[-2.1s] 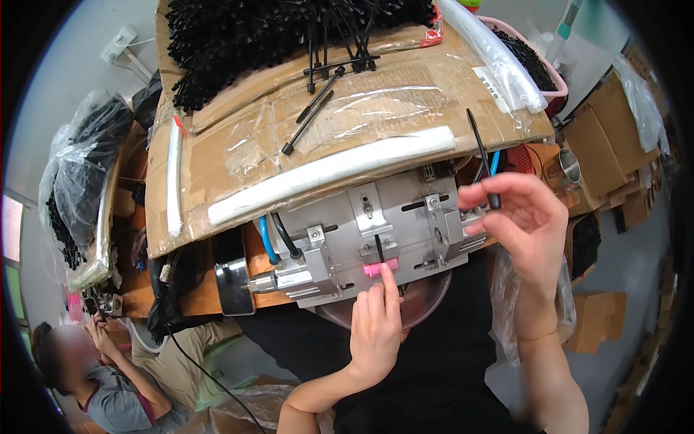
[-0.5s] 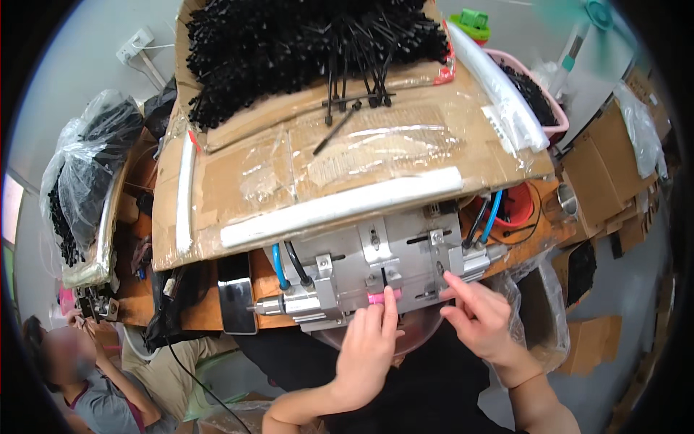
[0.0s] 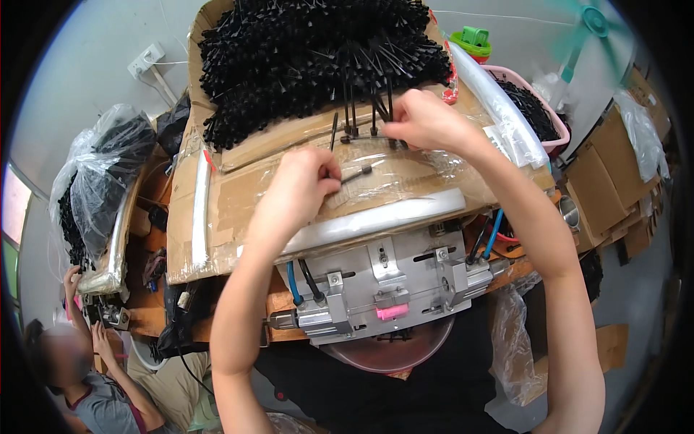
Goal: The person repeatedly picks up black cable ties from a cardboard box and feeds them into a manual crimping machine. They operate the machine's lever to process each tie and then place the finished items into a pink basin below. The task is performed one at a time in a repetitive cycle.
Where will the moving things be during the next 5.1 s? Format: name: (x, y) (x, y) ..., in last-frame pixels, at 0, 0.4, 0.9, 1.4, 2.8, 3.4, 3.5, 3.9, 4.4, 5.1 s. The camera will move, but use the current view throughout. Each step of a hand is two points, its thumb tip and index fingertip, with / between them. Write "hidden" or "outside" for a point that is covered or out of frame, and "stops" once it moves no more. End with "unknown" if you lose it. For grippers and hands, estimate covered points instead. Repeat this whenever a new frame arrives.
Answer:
black cable tie: (349, 178) (349, 178) (349, 178) (349, 178) (349, 178) (349, 178) (349, 178) (349, 178) (349, 178) (352, 206)
black cable tie: (334, 135) (283, 147) (281, 188) (310, 225) hidden hidden hidden hidden hidden hidden
black cable tie: hidden (352, 104) (346, 110) (410, 111) (393, 316) hidden hidden hidden hidden hidden
black cable tie: hidden hidden hidden (358, 190) (358, 190) (332, 186) (354, 263) (392, 296) (396, 318) hidden
black cable tie: hidden (332, 165) (332, 165) (332, 165) (332, 165) (441, 143) (446, 115) (503, 173) (414, 304) (392, 317)
black cable tie: hidden hidden hidden (387, 166) (387, 166) (387, 166) (387, 166) (387, 166) (387, 166) (363, 164)
left hand: (333, 183)/(332, 174) (300, 194)/(300, 179) (295, 237)/(295, 219) (317, 275)/(310, 227) (361, 311)/(359, 268) (336, 252)/(332, 219) (363, 319)/(364, 287) (396, 344)/(397, 310) (384, 289)/(370, 248) (366, 210)/(339, 200)
right hand: (381, 130)/(405, 133) (396, 154)/(415, 150) (383, 135)/(362, 131) (404, 122)/(391, 103) (412, 325)/(401, 292) (435, 140)/(425, 127) (457, 153)/(448, 137) (505, 216)/(499, 196) (413, 343)/(413, 307) (377, 173)/(393, 172)

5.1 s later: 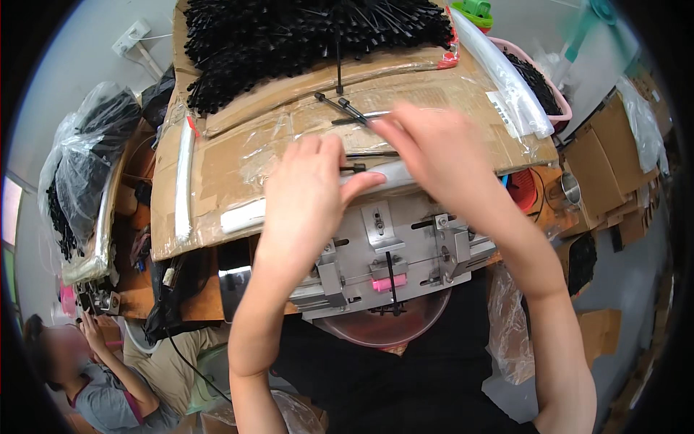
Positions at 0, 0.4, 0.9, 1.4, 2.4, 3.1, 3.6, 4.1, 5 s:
black cable tie: (349, 168) (340, 254) (390, 265) hidden hidden hidden hidden hidden hidden
black cable tie: (363, 118) (399, 119) (511, 134) (390, 273) hidden hidden hidden hidden hidden
black cable tie: (352, 120) (352, 120) (352, 120) (352, 120) (352, 120) (352, 120) (340, 138) (376, 270) hidden
black cable tie: (336, 106) (336, 106) (336, 106) (336, 106) (423, 81) (388, 271) hidden hidden hidden
black cable tie: (367, 154) (367, 154) (367, 154) (370, 154) (395, 265) hidden hidden hidden hidden
black cable tie: (338, 67) (338, 67) (338, 67) (338, 67) (338, 67) (338, 67) (338, 65) (452, 125) (390, 271)
left hand: (364, 171)/(335, 161) (351, 304)/(353, 286) (390, 317)/(394, 277) (328, 165)/(338, 160) (395, 320)/(400, 279) (373, 324)/(368, 281) (412, 155)/(398, 140) (388, 320)/(387, 287) (355, 318)/(339, 273)
right hand: (377, 131)/(394, 131) (364, 75)/(370, 80) (510, 203)/(514, 170) (396, 317)/(397, 284) (446, 97)/(427, 82) (393, 316)/(393, 284) (361, 82)/(338, 71) (456, 182)/(453, 146) (398, 315)/(394, 283)

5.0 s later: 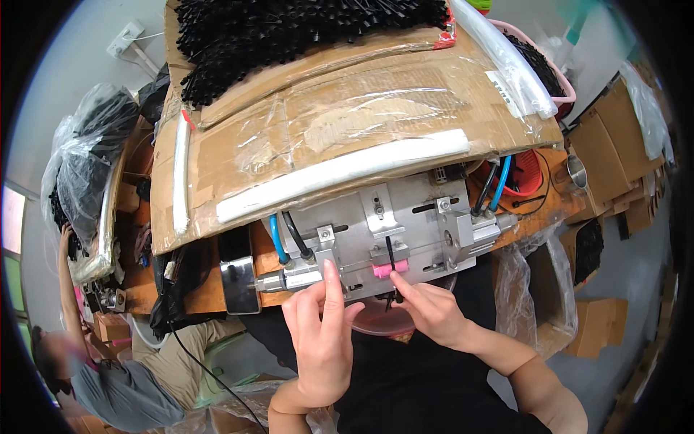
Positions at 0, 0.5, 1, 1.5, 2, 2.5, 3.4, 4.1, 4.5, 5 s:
black cable tie: hidden hidden hidden hidden (292, 125) (251, 194) (340, 237) (388, 250) hidden hidden
black cable tie: hidden hidden hidden hidden hidden (447, 99) (489, 69) (525, 137) (427, 257) (389, 255)
left hand: (354, 308)/(335, 261) outside unknown
right hand: (400, 303)/(395, 270) (428, 281)/(435, 249) (385, 48)/(367, 31) (354, 49)/(343, 40) (395, 136)/(370, 119) (441, 93)/(442, 89) (536, 72)/(496, 62) (544, 197)/(534, 171) (426, 304)/(429, 274) (398, 305)/(393, 270)

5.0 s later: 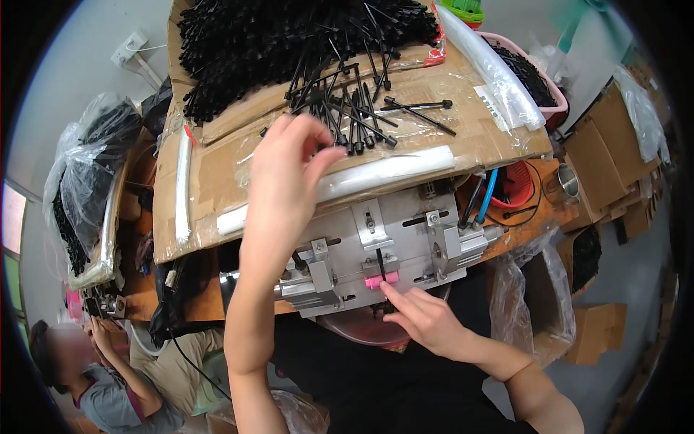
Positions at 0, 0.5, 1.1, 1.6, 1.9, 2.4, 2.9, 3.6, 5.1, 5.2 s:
black cable tie: (322, 136) (374, 267) (388, 283) hidden hidden hidden hidden hidden hidden hidden
black cable tie: hidden (390, 108) (412, 267) (383, 268) (382, 277) (382, 277) hidden hidden hidden hidden
black cable tie: (418, 105) (418, 105) (418, 105) (418, 105) (415, 105) (415, 84) (475, 94) (400, 275) hidden hidden
black cable tie: (420, 116) (420, 116) (420, 116) (420, 116) (420, 116) (420, 116) (420, 116) (420, 116) (501, 137) (490, 145)
black cable tie: hidden hidden hidden hidden (323, 136) (310, 167) (377, 263) (386, 285) hidden hidden
left hand: (336, 153)/(321, 143) (388, 319)/(378, 282) (361, 245)/(370, 206) (339, 163)/(333, 144) (315, 160)/(320, 144) (309, 182)/(312, 165) (392, 317)/(383, 278) (328, 205)/(334, 180) (388, 312)/(385, 276) (386, 312)/(383, 276)
right hand: (390, 315)/(384, 281) (401, 122)/(391, 105) (415, 308)/(412, 276) (397, 314)/(384, 280) (454, 125)/(447, 110) (444, 81)/(445, 73) (504, 128)/(490, 110) (404, 317)/(404, 282) (501, 192)/(501, 171) (491, 207)/(495, 185)

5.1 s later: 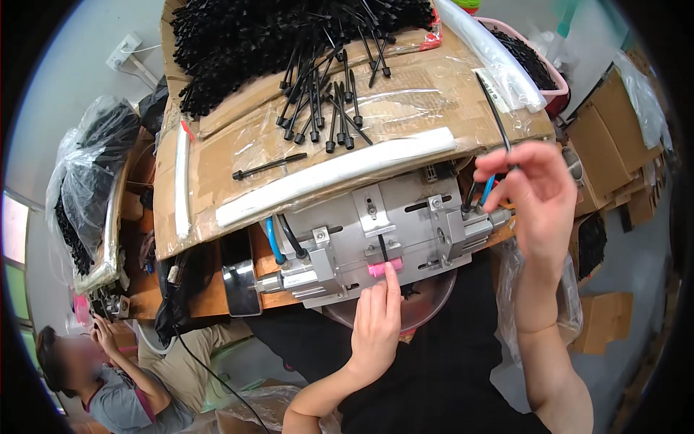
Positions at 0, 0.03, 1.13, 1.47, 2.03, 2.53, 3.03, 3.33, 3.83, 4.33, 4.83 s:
black cable tie: (496, 116) (483, 126) hidden hidden hidden hidden hidden hidden hidden hidden hidden
black cable tie: (269, 166) (269, 166) (387, 254) (381, 252) (383, 265) (383, 265) hidden hidden hidden hidden hidden
black cable tie: hidden hidden hidden hidden hidden (252, 89) (383, 252) (373, 252) hidden hidden hidden
black cable tie: hidden hidden hidden hidden hidden (421, 38) (494, 84) (438, 233) (384, 257) hidden hidden
black cable tie: hidden hidden hidden hidden hidden (408, 79) (408, 79) (408, 79) (408, 79) (431, 93) (468, 128)
black cable tie: hidden hidden hidden hidden hidden hidden (319, 123) (319, 123) (319, 125) (349, 239) (374, 253)
left hand: (391, 302)/(386, 265) (389, 302)/(384, 265) (388, 312)/(392, 270) (384, 313)/(387, 266) (282, 143)/(294, 125) (245, 130)/(249, 115) (386, 311)/(387, 266) (381, 305)/(379, 260) (335, 154)/(328, 143) (361, 288)/(355, 248) (390, 301)/(381, 268)
right hand: (499, 173)/(498, 152) (489, 189)/(493, 166) (339, 130)/(339, 130) (381, 97)/(375, 92) (364, 139)/(354, 134) (461, 25)/(439, 22) (540, 131)/(517, 101) (441, 269)/(443, 238) (396, 304)/(388, 270) (434, 102)/(423, 84) (459, 208)/(461, 177)

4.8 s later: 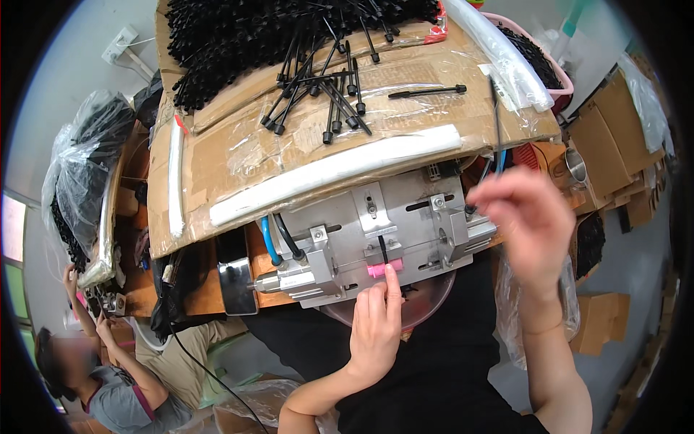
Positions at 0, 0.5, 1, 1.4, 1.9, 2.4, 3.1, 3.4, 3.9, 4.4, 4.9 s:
black cable tie: (497, 125) (389, 255) hidden hidden hidden hidden hidden hidden hidden hidden hidden
black cable tie: (427, 92) (427, 92) (432, 89) (461, 33) (547, 86) (543, 143) (392, 253) (395, 263) hidden hidden hidden
black cable tie: hidden (296, 101) (296, 110) (261, 133) (284, 181) (391, 247) hidden hidden hidden hidden hidden
black cable tie: hidden hidden hidden hidden (354, 92) (354, 92) (359, 88) (345, 142) (323, 232) (390, 245) (397, 271)
black cable tie: hidden hidden hidden hidden hidden hidden hidden hidden hidden (442, 11) (420, 261)
left hand: (395, 299)/(388, 266) (359, 304)/(351, 259) (298, 141)/(301, 112) (275, 152)/(267, 133) (286, 224)/(287, 214) (394, 305)/(396, 261) (305, 91)/(314, 83) (257, 180)/(261, 171) (336, 281)/(332, 273) (402, 298)/(396, 256) (322, 196)/(321, 161)
right hand: (479, 209)/(484, 176) (397, 305)/(390, 268) (470, 94)/(461, 79) (470, 78)/(462, 56) (535, 138)/(538, 115) (525, 206)/(534, 183) (399, 307)/(395, 267) (392, 111)/(395, 100) (351, 73)/(353, 66) outside (420, 302)/(423, 273)

